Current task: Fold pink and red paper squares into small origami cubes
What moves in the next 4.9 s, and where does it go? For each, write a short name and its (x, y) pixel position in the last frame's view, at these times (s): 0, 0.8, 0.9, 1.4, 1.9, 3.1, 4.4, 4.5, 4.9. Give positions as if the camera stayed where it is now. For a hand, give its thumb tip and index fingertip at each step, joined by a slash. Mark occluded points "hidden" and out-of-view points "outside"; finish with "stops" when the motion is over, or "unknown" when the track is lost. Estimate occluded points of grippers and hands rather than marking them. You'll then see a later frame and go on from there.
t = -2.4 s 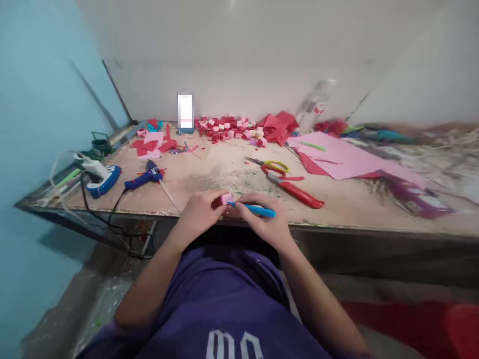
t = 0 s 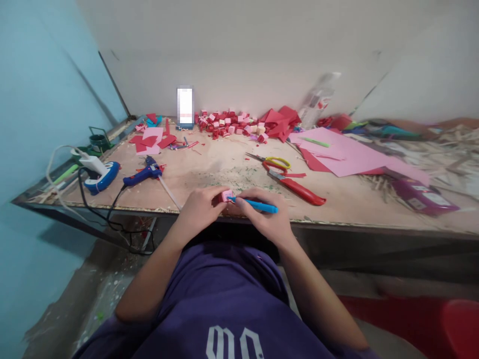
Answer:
blue pen: (255, 204) (257, 206) (258, 205) (257, 205) (259, 203) (269, 201) (262, 198) stops
left hand: (226, 201)/(233, 191) (226, 201)/(233, 190) (227, 202)/(234, 190) (227, 201)/(233, 191) (227, 201)/(233, 191) (231, 207)/(238, 196) (218, 181)/(213, 180) (220, 181)/(215, 180) (224, 182)/(219, 182)
right hand: (238, 199)/(237, 201) (238, 198)/(238, 202) (239, 198)/(239, 201) (238, 199)/(238, 202) (241, 197)/(241, 201) (252, 190)/(250, 197) (250, 197)/(247, 193) stops

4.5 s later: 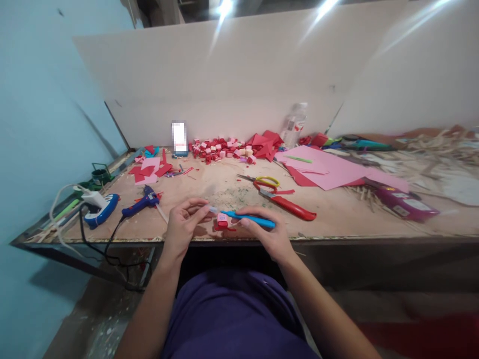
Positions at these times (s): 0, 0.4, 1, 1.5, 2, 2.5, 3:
small pink and red paper cube: (222, 220) (223, 220) (224, 224) (224, 222) (222, 220) (225, 217) (244, 211)
clear pen cap: (213, 209) (217, 210) (223, 217) (220, 211) (246, 207) hidden hidden
left hand: (211, 206)/(208, 204) (215, 206)/(211, 205) (222, 219)/(221, 215) (219, 220)/(215, 201) (223, 225)/(227, 208) (225, 221)/(231, 203) (228, 224)/(230, 206)
right hand: (240, 219)/(237, 216) (240, 217)/(237, 215) (237, 219)/(233, 217) (241, 214)/(235, 210) (250, 222)/(243, 207) (234, 224)/(226, 203) (247, 213)/(240, 195)

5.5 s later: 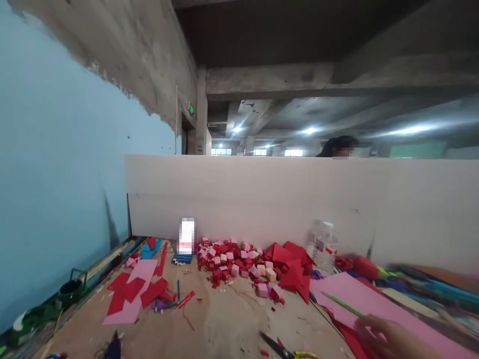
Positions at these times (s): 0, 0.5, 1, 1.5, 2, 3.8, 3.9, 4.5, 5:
pink paper square: hidden hidden (356, 340) outside outside outside outside outside outside

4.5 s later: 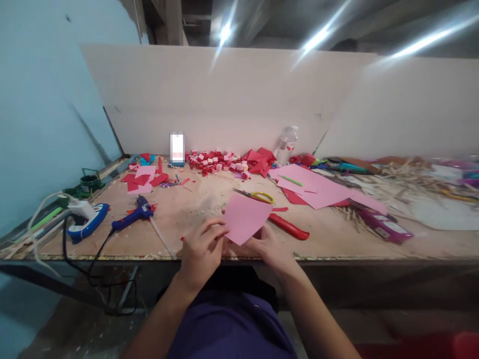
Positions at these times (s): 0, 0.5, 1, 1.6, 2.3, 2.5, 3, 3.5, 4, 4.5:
pink paper square: (245, 217) (225, 219) (239, 219) (244, 225) (238, 238) (238, 238) (238, 238) (239, 236) (238, 237) (236, 243)
left hand: (222, 233)/(230, 233) (232, 240)/(226, 237) (219, 233)/(225, 226) (229, 238)/(225, 224) (232, 245)/(228, 238) (229, 240)/(224, 241) (230, 240)/(226, 244) (229, 238)/(227, 245) (228, 239)/(227, 244) (228, 237)/(216, 252)
right hand: (235, 235)/(231, 224) (232, 234)/(222, 226) (226, 239)/(226, 218) (235, 234)/(231, 221) (231, 234)/(226, 238) (229, 240)/(225, 236) (232, 240)/(227, 238) (231, 240)/(227, 237) (231, 240)/(228, 238) (228, 245)/(226, 244)

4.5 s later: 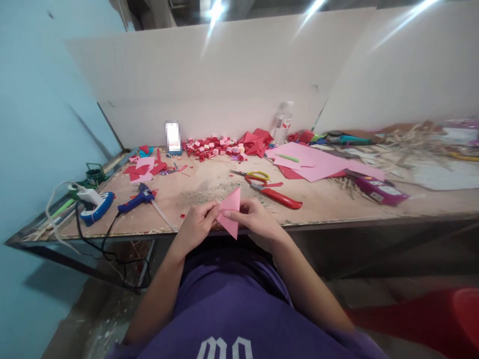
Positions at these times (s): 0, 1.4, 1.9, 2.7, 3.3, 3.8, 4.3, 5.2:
pink paper square: (231, 211) (232, 218) (233, 218) (223, 206) (220, 200) (215, 195) (209, 192) (226, 211)
left hand: (222, 206)/(213, 221) (225, 209)/(218, 222) (224, 209)/(216, 223) (216, 200)/(211, 214) (210, 195)/(208, 209) (203, 192)/(203, 207) (194, 191)/(198, 208) (220, 208)/(221, 207)
right hand: (223, 213)/(222, 214) (238, 190)/(238, 203) (242, 188)/(236, 196) (222, 207)/(228, 222) (219, 211)/(231, 226) (220, 207)/(222, 224) (221, 207)/(225, 221) (230, 197)/(229, 208)

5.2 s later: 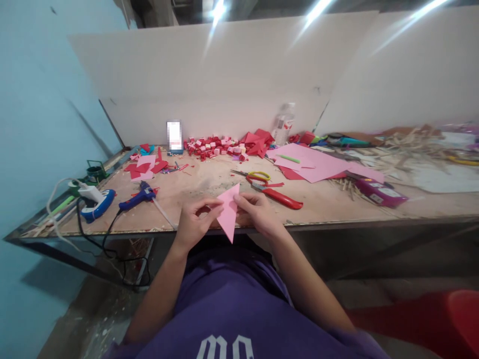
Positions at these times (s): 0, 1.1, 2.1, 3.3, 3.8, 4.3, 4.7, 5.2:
pink paper square: (228, 210) (233, 217) (230, 218) (231, 196) (232, 198) (234, 198) (237, 196) (234, 188)
left hand: (222, 207)/(223, 206) (227, 207)/(220, 219) (224, 208)/(223, 216) (216, 199)/(214, 204) (227, 215)/(223, 197) (219, 205)/(214, 214) (219, 206)/(215, 215) (223, 213)/(216, 189)
right hand: (232, 196)/(231, 207) (234, 197)/(241, 212) (231, 206)/(232, 215) (229, 203)/(228, 210) (229, 203)/(228, 205) (231, 198)/(234, 208) (235, 194)/(238, 202) (237, 194)/(235, 198)

